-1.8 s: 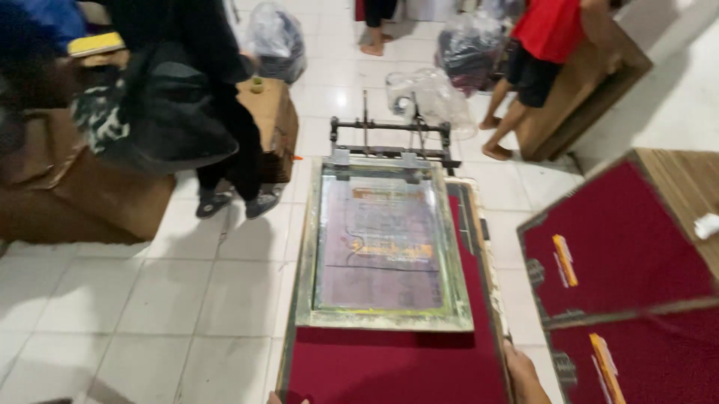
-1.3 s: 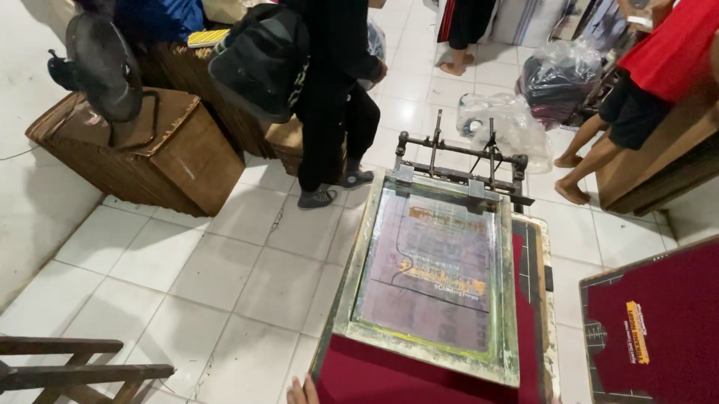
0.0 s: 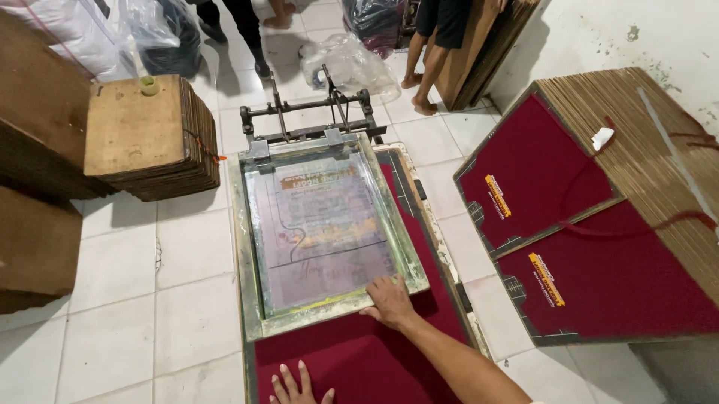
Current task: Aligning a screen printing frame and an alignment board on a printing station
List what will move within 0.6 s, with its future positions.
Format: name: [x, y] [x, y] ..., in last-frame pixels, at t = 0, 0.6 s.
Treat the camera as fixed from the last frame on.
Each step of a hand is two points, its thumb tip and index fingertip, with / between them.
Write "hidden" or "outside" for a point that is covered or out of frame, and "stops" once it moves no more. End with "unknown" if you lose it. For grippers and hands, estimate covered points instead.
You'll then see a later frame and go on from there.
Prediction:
wooden screen printing frame: [324, 230] [304, 137]
right hand: [361, 313]/[370, 292] [341, 167]/[354, 131]

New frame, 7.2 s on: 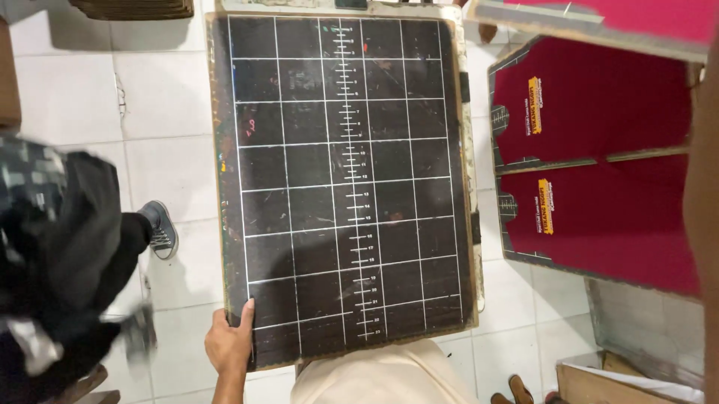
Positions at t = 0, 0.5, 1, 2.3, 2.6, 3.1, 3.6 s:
wooden screen printing frame: hidden hidden [310, 39] [329, 111] [329, 117] stops
left hand: [249, 303]/[234, 320] [250, 306]/[232, 321] [247, 303]/[226, 326] [252, 302]/[237, 309] [249, 307]/[232, 311] [245, 308]/[228, 316] [249, 304]/[228, 304]

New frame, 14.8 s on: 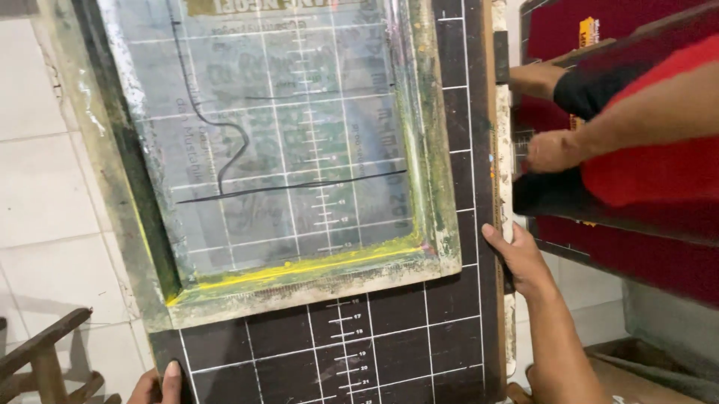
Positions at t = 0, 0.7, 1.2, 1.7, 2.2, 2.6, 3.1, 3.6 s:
black gridded alignment board: [317, 196] [333, 198] [339, 200] [330, 202] [337, 199] [339, 200] [341, 202] [344, 204]
right hand: [486, 227]/[486, 227] [502, 223]/[495, 221] [508, 224]/[503, 227] [497, 224]/[490, 225] [504, 222]/[498, 222] [505, 222]/[500, 222] [502, 221]/[498, 224] [505, 220]/[500, 229]

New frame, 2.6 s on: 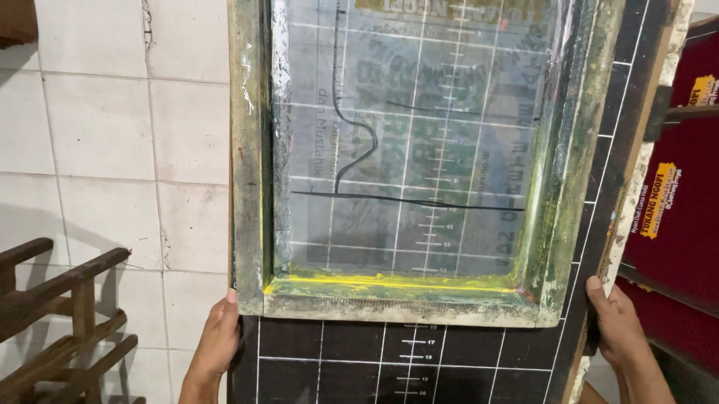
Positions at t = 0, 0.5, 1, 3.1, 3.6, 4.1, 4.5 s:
black gridded alignment board: [425, 215] [427, 218] [429, 220] [400, 217] [410, 213] [419, 211] [421, 211]
left hand: [229, 291]/[242, 296] [232, 293]/[253, 312] [233, 294]/[248, 317] [206, 327]/[214, 311] [228, 299]/[240, 314] [231, 288]/[258, 301] [231, 290]/[257, 300]

